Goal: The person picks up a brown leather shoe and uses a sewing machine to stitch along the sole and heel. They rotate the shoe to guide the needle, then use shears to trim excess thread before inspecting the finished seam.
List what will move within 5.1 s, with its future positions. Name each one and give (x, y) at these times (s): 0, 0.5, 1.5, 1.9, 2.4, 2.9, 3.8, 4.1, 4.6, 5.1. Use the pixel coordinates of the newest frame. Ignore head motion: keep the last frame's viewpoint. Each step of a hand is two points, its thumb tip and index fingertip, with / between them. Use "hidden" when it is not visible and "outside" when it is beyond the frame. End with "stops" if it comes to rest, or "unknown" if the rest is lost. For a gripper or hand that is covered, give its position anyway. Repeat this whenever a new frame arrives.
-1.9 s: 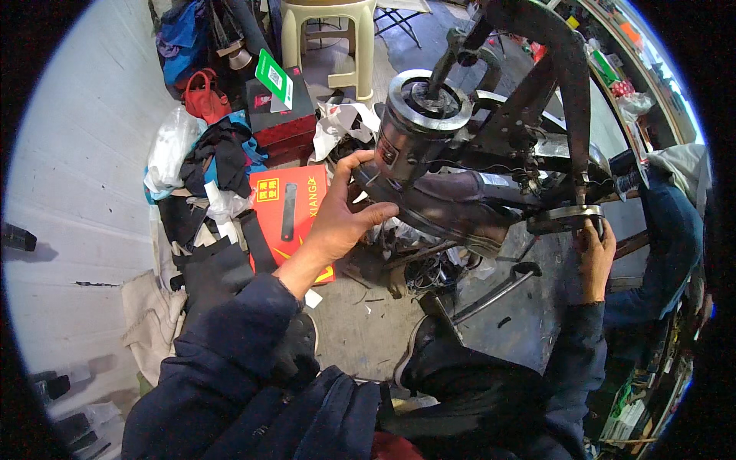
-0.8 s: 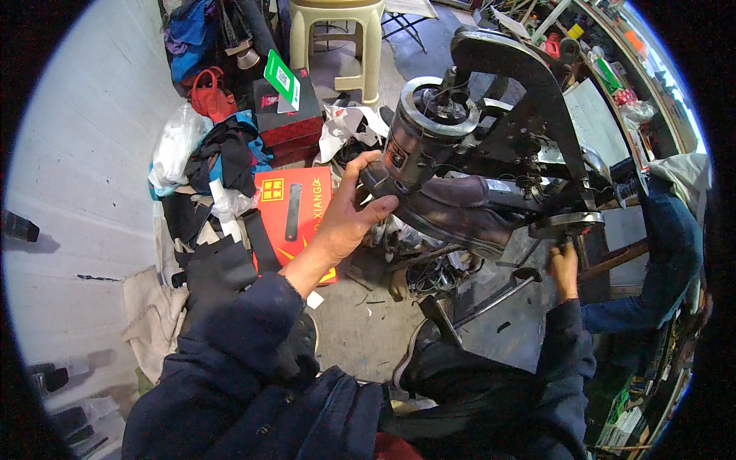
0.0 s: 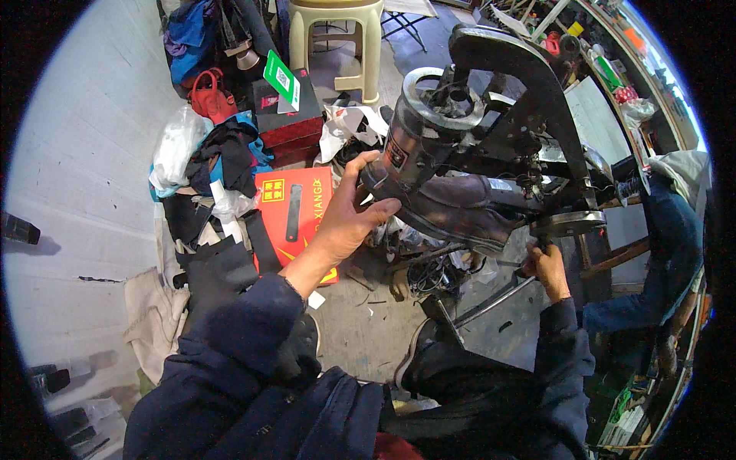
left hand: (399, 205)/(377, 154) (400, 207)/(381, 158) (400, 207)/(382, 160) (400, 207)/(382, 164) (399, 204)/(381, 164) (401, 205)/(384, 162) (401, 209)/(384, 164) (401, 208)/(384, 165) (400, 206)/(384, 169) (398, 200)/(390, 163)
right hand: (533, 246)/(535, 246) (577, 238)/(584, 229) (527, 246)/(528, 246) (586, 234)/(591, 229) (568, 231)/(569, 230) (533, 247)/(535, 248) (555, 234)/(556, 237) (581, 237)/(583, 232) (577, 229)/(577, 227) (529, 248)/(530, 250)

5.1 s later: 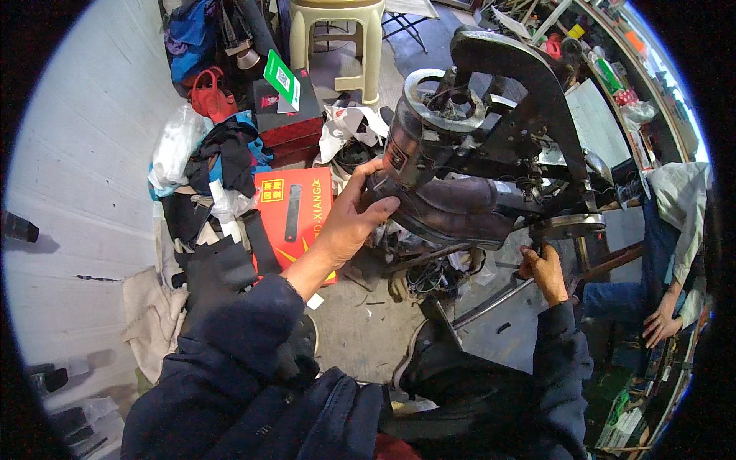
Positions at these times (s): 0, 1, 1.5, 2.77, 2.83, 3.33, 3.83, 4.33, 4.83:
left hand: (398, 201)/(390, 164) (400, 206)/(388, 169) (401, 207)/(389, 169) (399, 211)/(386, 172) (400, 211)/(387, 173) (371, 182)/(389, 171) (406, 209)/(390, 169) (408, 213)/(396, 170) (408, 215)/(396, 172)
right hand: (528, 250)/(529, 252) (573, 234)/(575, 231) (531, 249)/(533, 251) (590, 232)/(594, 229) (580, 238)/(585, 235) (524, 246)/(528, 253) (526, 244)/(528, 249) (580, 239)/(583, 236) (585, 234)/(588, 229)

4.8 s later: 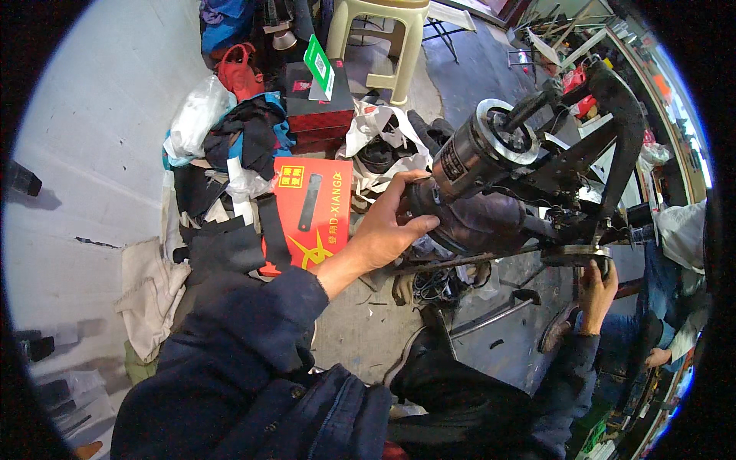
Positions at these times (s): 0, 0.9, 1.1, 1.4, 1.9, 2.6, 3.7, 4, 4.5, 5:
left hand: (436, 222)/(428, 178) (437, 225)/(427, 179) (437, 225)/(427, 178) (436, 227)/(425, 178) (437, 221)/(426, 179) (424, 178)/(432, 186) (428, 192)/(439, 182) stops
right hand: (590, 264)/(593, 260) (575, 269)/(580, 267) (539, 273)/(541, 277) (594, 263)/(596, 262) (536, 268)/(536, 277) (541, 270)/(539, 276) (565, 277)/(567, 275) (574, 272)/(578, 265) (549, 278)/(550, 281) (594, 274)/(597, 269)

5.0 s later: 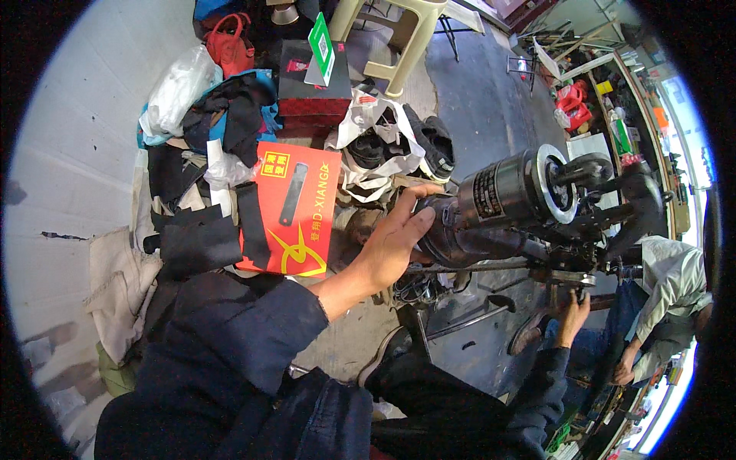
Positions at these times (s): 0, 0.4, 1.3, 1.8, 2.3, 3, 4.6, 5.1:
brown leather shoe: (460, 240) (467, 241) (459, 228) (462, 241) (448, 240) stops
left hand: (434, 211)/(444, 192) (427, 197)/(444, 195) (413, 187)/(439, 194) (433, 183)/(451, 192) (441, 201)/(455, 195) stops
right hand: (571, 290)/(575, 285) (519, 284)/(519, 292) (512, 279)/(511, 285) (521, 285)/(520, 288) (530, 291)/(530, 292) (549, 294)/(552, 291) (523, 293)/(523, 295) (568, 295)/(572, 291)

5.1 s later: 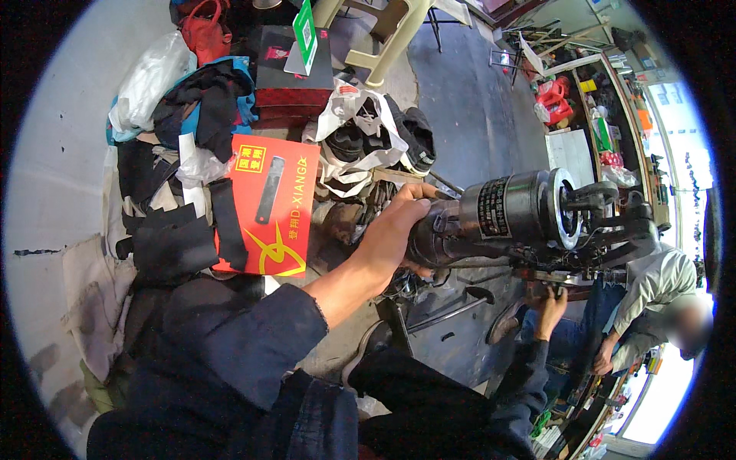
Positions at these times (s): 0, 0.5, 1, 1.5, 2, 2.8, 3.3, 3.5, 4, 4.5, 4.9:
left hand: (427, 202)/(440, 197) (427, 204)/(439, 196) (427, 204)/(439, 195) (428, 205)/(440, 195) (425, 204)/(436, 196) (424, 206)/(436, 199) (422, 210)/(437, 198) (422, 211)/(437, 198) (422, 210)/(435, 199) (413, 193)/(432, 199) (400, 159)/(425, 170)
right hand: (547, 288)/(551, 284) (556, 288)/(560, 282) (513, 285)/(513, 287) (521, 287)/(521, 289) (557, 287)/(560, 285) (542, 286)/(547, 282) (555, 289)/(561, 280) (550, 288)/(555, 283) (552, 287)/(552, 284) (503, 284)/(507, 279) (493, 278)/(494, 276)

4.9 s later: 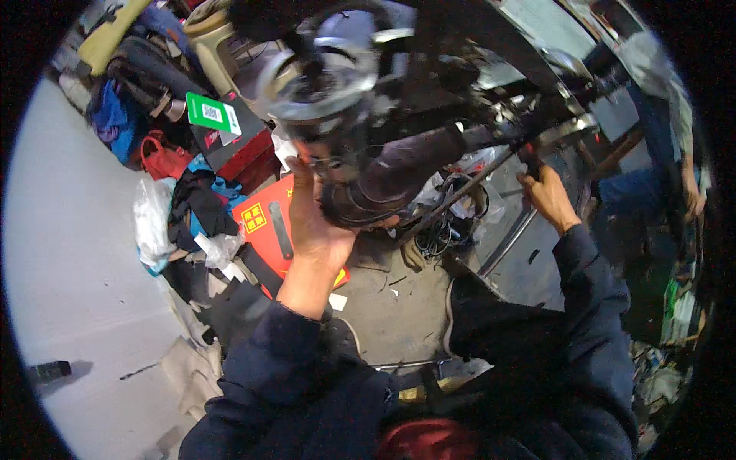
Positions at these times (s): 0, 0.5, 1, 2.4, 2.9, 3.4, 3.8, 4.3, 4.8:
left hand: (289, 159)/(340, 140) (318, 165)/(351, 155) (320, 168)/(352, 156) (327, 174)/(343, 156) (324, 172)/(349, 154) (330, 177)/(340, 154) (330, 178)/(335, 157) (330, 182)/(334, 161) (330, 181)/(333, 165)
right hand: (523, 177)/(526, 173) (514, 173)/(518, 178) (580, 138)/(585, 131) (580, 140)/(586, 132) (573, 140)/(572, 132) (528, 172)/(529, 166) (562, 152)/(569, 145) (581, 136)/(585, 129) (562, 144)/(564, 141)

